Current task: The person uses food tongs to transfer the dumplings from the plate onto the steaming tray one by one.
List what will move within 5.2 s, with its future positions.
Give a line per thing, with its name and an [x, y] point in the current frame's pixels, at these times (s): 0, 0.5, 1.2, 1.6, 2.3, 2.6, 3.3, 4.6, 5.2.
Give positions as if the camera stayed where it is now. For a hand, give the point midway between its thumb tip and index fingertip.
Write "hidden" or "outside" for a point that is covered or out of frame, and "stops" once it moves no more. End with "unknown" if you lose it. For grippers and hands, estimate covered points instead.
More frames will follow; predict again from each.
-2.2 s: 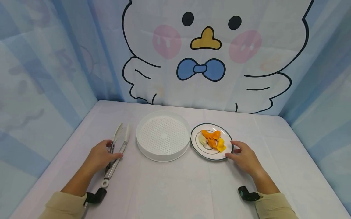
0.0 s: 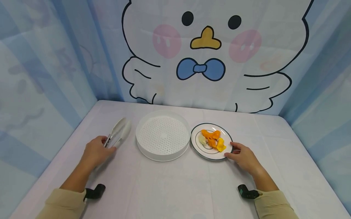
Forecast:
metal food tongs: [111, 144] [112, 136] [115, 132] [125, 132] [146, 135] [155, 139] [167, 140] [187, 142] [190, 141]
left hand: [113, 143] [113, 136] [117, 131] [125, 133] [147, 136] [157, 139] [168, 140] [186, 143] [189, 142]

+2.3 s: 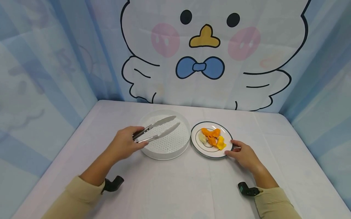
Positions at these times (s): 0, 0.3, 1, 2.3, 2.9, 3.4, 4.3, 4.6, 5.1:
metal food tongs: [146, 134] [155, 138] [167, 138] [187, 141] stops
left hand: [147, 135] [157, 138] [168, 139] [186, 141] [189, 141] stops

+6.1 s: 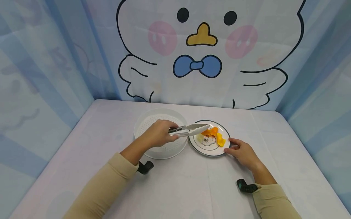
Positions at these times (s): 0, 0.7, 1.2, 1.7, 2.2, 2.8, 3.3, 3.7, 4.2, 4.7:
metal food tongs: [178, 131] [159, 124] [152, 124] [153, 125] [164, 128] [183, 135] [191, 141] [195, 143] [196, 144] [200, 147]
orange dumpling: [206, 132] [186, 121] [179, 125] stops
left hand: [179, 133] [161, 126] [155, 125] [155, 126] [166, 129] [184, 136] [191, 142] [194, 144] [195, 145] [198, 149]

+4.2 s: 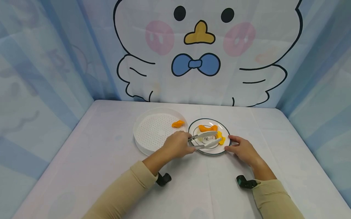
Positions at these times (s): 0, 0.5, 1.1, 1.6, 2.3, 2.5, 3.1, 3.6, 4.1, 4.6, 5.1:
metal food tongs: [195, 142] [200, 145] [202, 145] [205, 145] [204, 145] [203, 145] [197, 139] [186, 133] [174, 130] [159, 126] [150, 125]
yellow dumpling: [221, 139] [221, 139] [226, 139] [226, 139] [228, 140] [228, 140] [224, 131] [214, 125] [202, 120] [185, 116] [176, 115]
left hand: [194, 144] [197, 147] [201, 147] [203, 148] [202, 149] [202, 148] [196, 139] [188, 135] [176, 131] [160, 127] [152, 126]

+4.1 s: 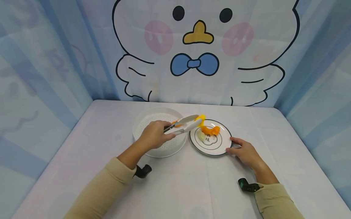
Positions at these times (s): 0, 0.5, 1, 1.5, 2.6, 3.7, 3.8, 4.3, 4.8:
metal food tongs: [173, 129] [158, 126] [150, 125] [148, 125] [150, 122] [167, 129] [169, 131] [174, 134] [178, 135]
yellow dumpling: [201, 120] [184, 115] [175, 114] [170, 116] [164, 117] stops
left hand: [175, 130] [159, 127] [151, 125] [148, 126] [151, 123] [170, 129] [172, 130] [176, 133] [180, 135]

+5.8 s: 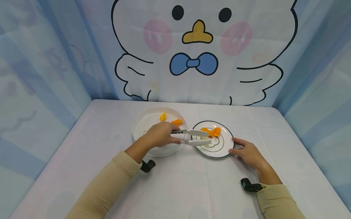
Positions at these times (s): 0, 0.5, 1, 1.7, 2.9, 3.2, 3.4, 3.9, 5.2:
metal food tongs: [181, 136] [181, 134] [182, 135] [182, 133] [183, 136] [181, 134] [178, 133] [163, 124] [148, 122]
pale cream dumpling: [205, 139] [205, 139] [205, 139] [205, 139] [205, 140] [207, 139] [206, 136] [192, 124] [169, 121]
left hand: [182, 137] [182, 134] [183, 135] [182, 134] [183, 137] [183, 136] [181, 133] [166, 124] [149, 124]

